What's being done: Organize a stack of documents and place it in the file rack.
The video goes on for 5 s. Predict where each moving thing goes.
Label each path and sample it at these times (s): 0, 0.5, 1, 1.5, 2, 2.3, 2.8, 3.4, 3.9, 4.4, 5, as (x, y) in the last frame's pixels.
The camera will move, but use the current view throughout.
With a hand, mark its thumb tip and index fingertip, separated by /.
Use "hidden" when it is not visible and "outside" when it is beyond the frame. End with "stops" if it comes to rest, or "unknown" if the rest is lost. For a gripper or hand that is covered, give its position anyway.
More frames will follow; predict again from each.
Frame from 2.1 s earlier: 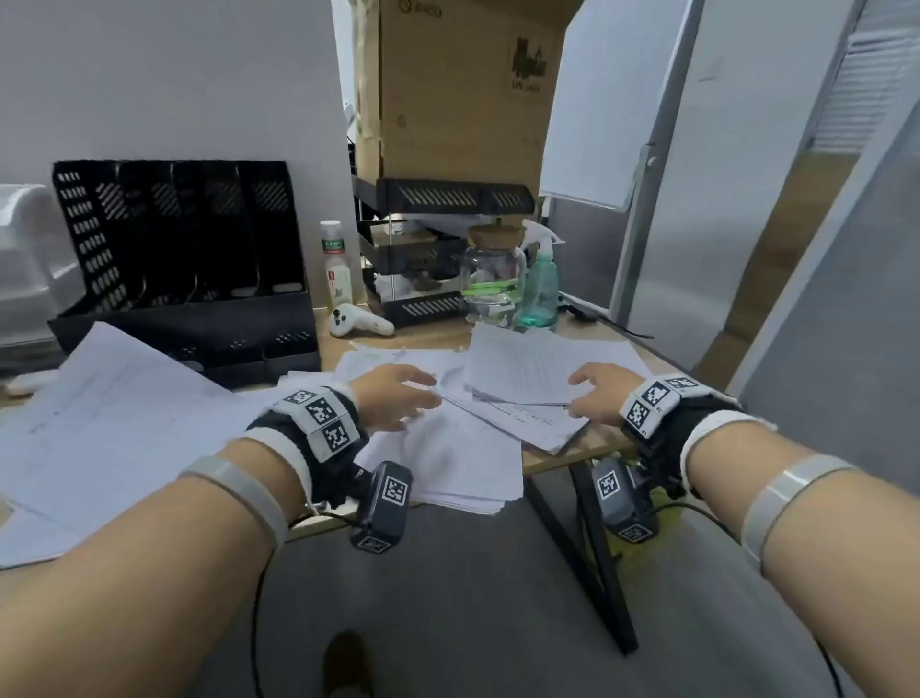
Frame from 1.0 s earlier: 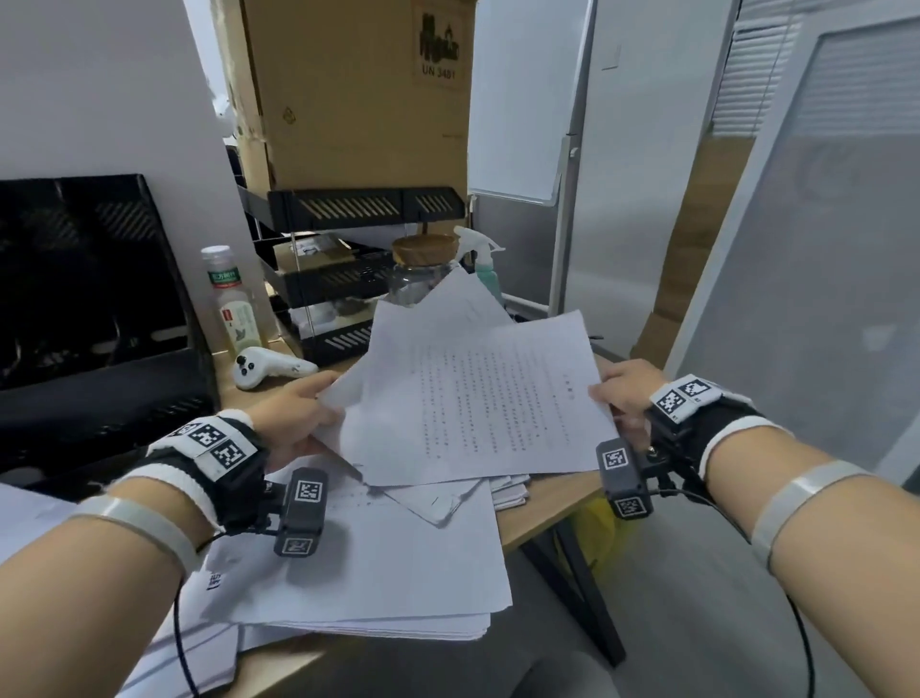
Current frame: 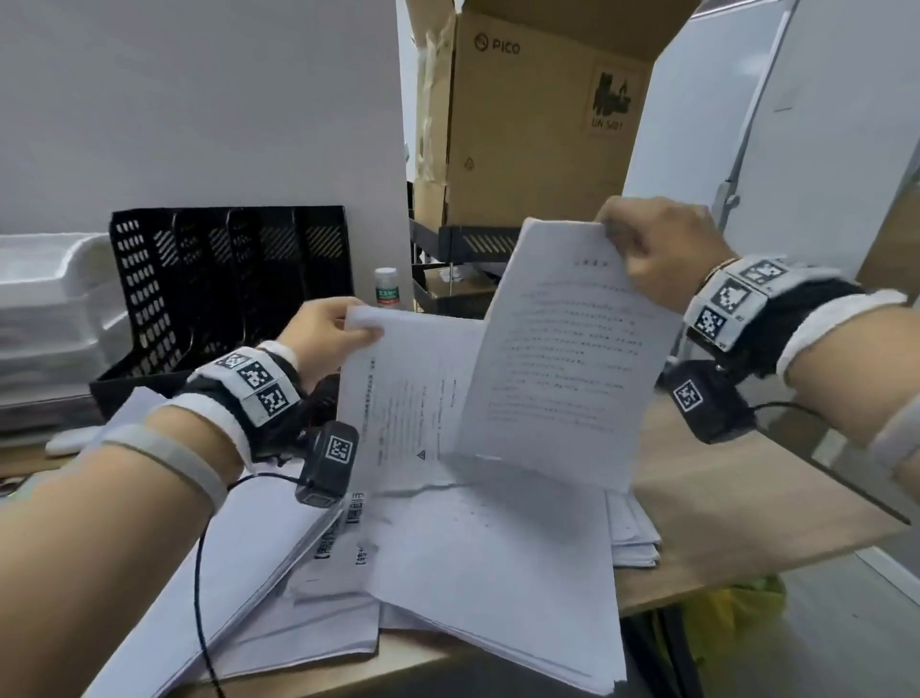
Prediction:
stack of printed text documents: (525, 367) (466, 357) (469, 323) (474, 336) (467, 317) (471, 311) (458, 350) (319, 311) (138, 264) (8, 225) (90, 232)
left hand: (380, 330)/(382, 331) (447, 200)/(458, 197) (406, 294)/(379, 289) (385, 314)/(392, 324) (399, 343)/(398, 335) (391, 340)/(396, 320) (390, 351)/(392, 329) (31, 443)/(43, 445) (96, 343)/(108, 336) outside/(6, 293) (79, 269)/(93, 262)
right hand: (614, 240)/(599, 240) (487, 255)/(494, 251) (530, 228)/(546, 223) (554, 230)/(557, 241) (550, 273)/(537, 259) (521, 300)/(522, 276) (506, 324)/(503, 320) (388, 322)/(382, 325) (216, 285)/(206, 281) (200, 284)/(209, 267) (145, 305)/(150, 282)

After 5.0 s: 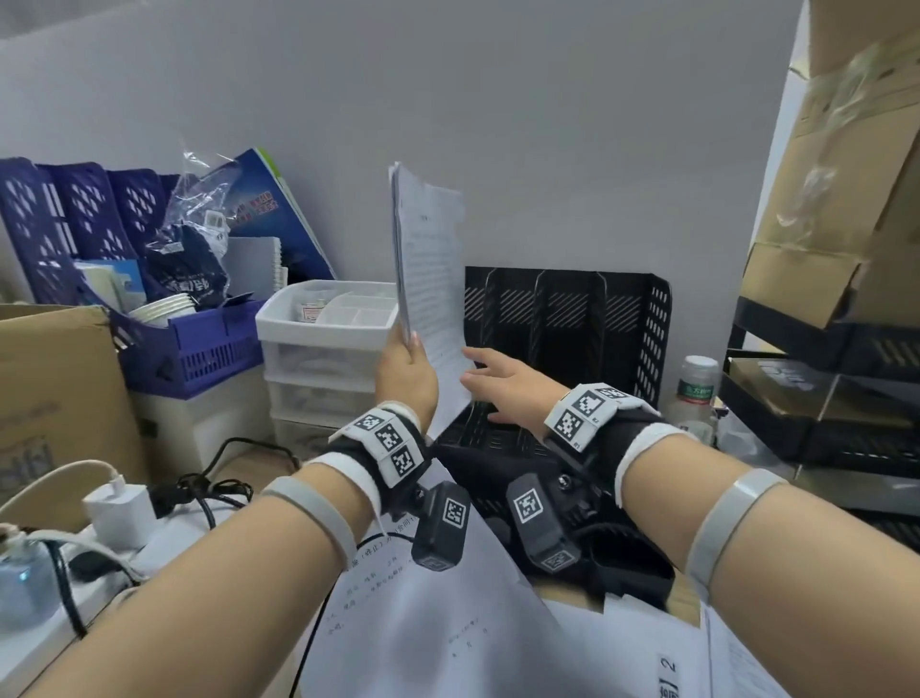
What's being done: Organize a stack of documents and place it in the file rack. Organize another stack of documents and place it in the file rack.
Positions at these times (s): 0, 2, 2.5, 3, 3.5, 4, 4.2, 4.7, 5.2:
stack of printed text documents: (430, 295) (448, 387) stops
stack of sparsely printed forms: (431, 612) (459, 694) (634, 546) (857, 690) outside outside outside outside outside
stack of bold-titled and grid sheets: (654, 655) (654, 655) (654, 655) (654, 655) (654, 655) (654, 655) (654, 655) outside (718, 658)
left hand: (413, 329)/(420, 321) (341, 611)/(342, 607) (526, 587)/(549, 560) (729, 691)/(715, 653) outside outside/(847, 671) outside/(634, 648) outside (590, 591)/(606, 597)
right hand: (458, 375)/(461, 347) (564, 614)/(567, 631) (912, 649)/(898, 648) outside outside outside outside outside outside

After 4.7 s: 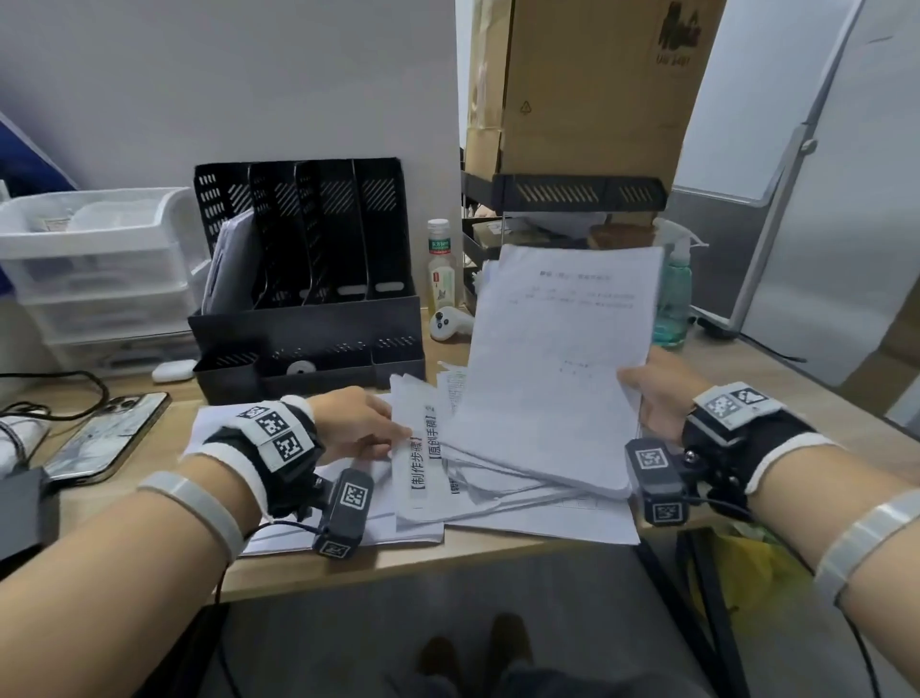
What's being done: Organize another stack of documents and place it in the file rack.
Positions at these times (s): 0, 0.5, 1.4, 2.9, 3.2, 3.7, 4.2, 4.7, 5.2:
stack of sparsely printed forms: (558, 367) (607, 349) (512, 326) (174, 309) (166, 308) (183, 289) (213, 332) (174, 307) (182, 324)
stack of color-highlighted notes: (482, 468) (477, 336) hidden hidden hidden (451, 347) stops
stack of bold-titled and grid sheets: (428, 458) (387, 339) (316, 462) stops
left hand: (406, 438)/(407, 443) (351, 358)/(357, 355) (236, 486)/(226, 448) outside/(14, 176) outside/(24, 175) (107, 319)/(97, 303) (109, 324)/(105, 295) (69, 307)/(49, 275) (98, 342)/(74, 318)
right hand: (618, 386)/(606, 357) (669, 359)/(666, 347) (573, 342)/(573, 330) (268, 250)/(268, 254) (265, 256)/(257, 258) (281, 278)/(272, 276) (272, 281)/(267, 258) (226, 299)/(208, 263) (236, 312)/(233, 293)

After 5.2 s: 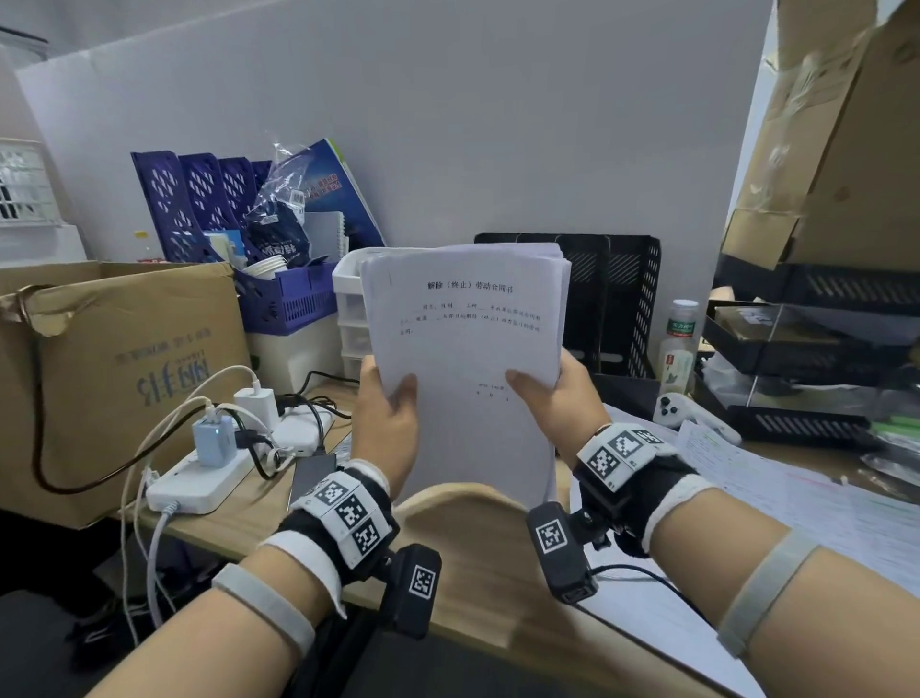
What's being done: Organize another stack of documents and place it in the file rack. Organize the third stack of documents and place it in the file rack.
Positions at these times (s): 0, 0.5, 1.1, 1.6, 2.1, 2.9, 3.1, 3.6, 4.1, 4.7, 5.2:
stack of sparsely printed forms: (467, 374) (469, 392) (487, 266) (542, 228) (542, 233) (599, 240) (579, 239) (532, 267) (544, 255) (520, 284) (536, 305)
left hand: (410, 376)/(399, 354) (442, 413)/(445, 406) (455, 280)/(456, 291) (509, 295)/(509, 253) (527, 330)/(505, 262) (550, 344)/(557, 278) (543, 340)/(548, 284) (535, 336)/(519, 328) (509, 334)/(514, 297) (537, 351)/(510, 341) (602, 437)/(578, 471)
right hand: (511, 373)/(510, 355) (512, 403)/(514, 410) (527, 300)/(534, 275) (521, 245)/(518, 245) (538, 239)/(539, 225) (599, 229)/(599, 218) (581, 241)/(578, 226) (532, 260)/(531, 221) (543, 256)/(545, 235) (511, 323)/(515, 304) (681, 463)/(680, 459)

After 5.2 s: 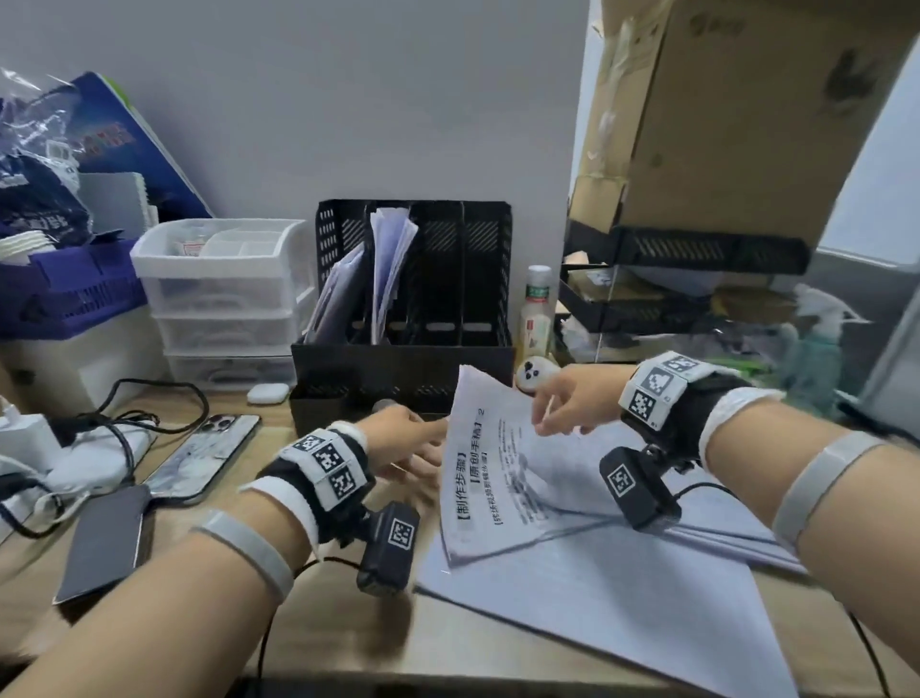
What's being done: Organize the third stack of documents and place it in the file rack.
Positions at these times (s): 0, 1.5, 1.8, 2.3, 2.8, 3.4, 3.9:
stack of color-highlighted notes: (647, 482) (684, 460) (684, 442) (710, 415) (668, 445) (669, 460) (701, 398)
left hand: (461, 413)/(442, 451) (573, 486)/(589, 459) (581, 472)/(584, 453) (544, 453)/(556, 437) (560, 451)/(560, 442) (569, 440)/(573, 441) (570, 426)/(586, 394)
right hand: (534, 429)/(534, 424) (786, 494)/(785, 494) (820, 491)/(803, 489) (894, 484)/(874, 474) (783, 498)/(796, 486) (796, 516)/(761, 475) (807, 412)/(801, 402)

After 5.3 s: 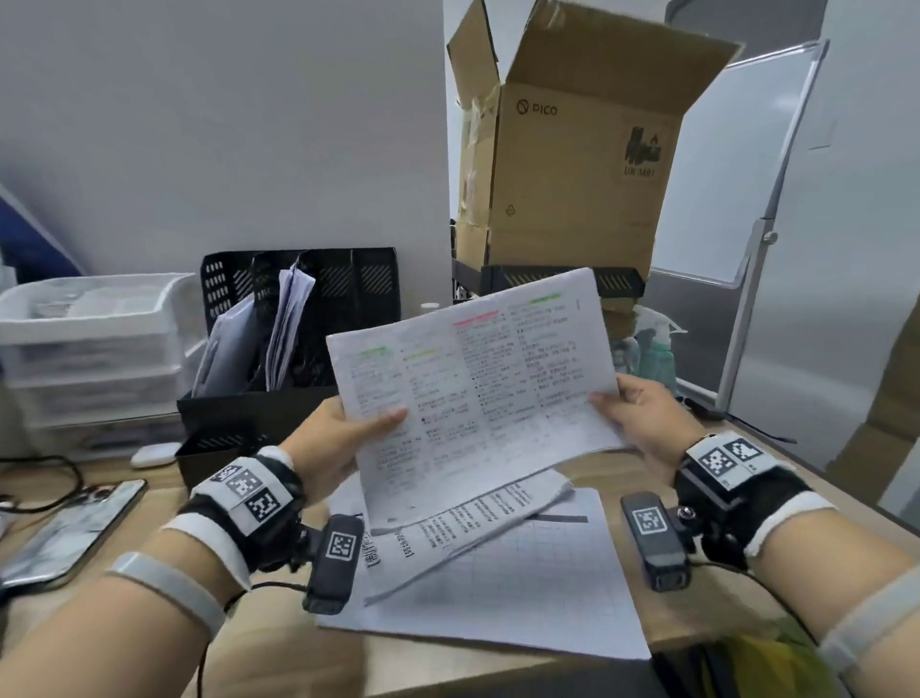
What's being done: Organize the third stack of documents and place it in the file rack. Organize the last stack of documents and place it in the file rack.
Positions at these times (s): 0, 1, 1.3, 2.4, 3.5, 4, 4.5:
stack of color-highlighted notes: (477, 396) (377, 234) (346, 254) (304, 327) (315, 341) stops
stack of bold-titled and grid sheets: (460, 533) (460, 533) (460, 533) (460, 533) (459, 445) (545, 496) (505, 542)
left hand: (406, 414)/(410, 402) (320, 308)/(334, 304) (306, 342)/(293, 304) (298, 345)/(299, 335) (360, 415)/(377, 403) (364, 501)/(362, 510) (383, 539)/(392, 548)
right hand: (588, 400)/(572, 389) (406, 279)/(403, 273) (370, 290)/(371, 282) (310, 374)/(316, 352) (557, 447)/(584, 406) (624, 454)/(625, 459) (602, 505)/(592, 500)

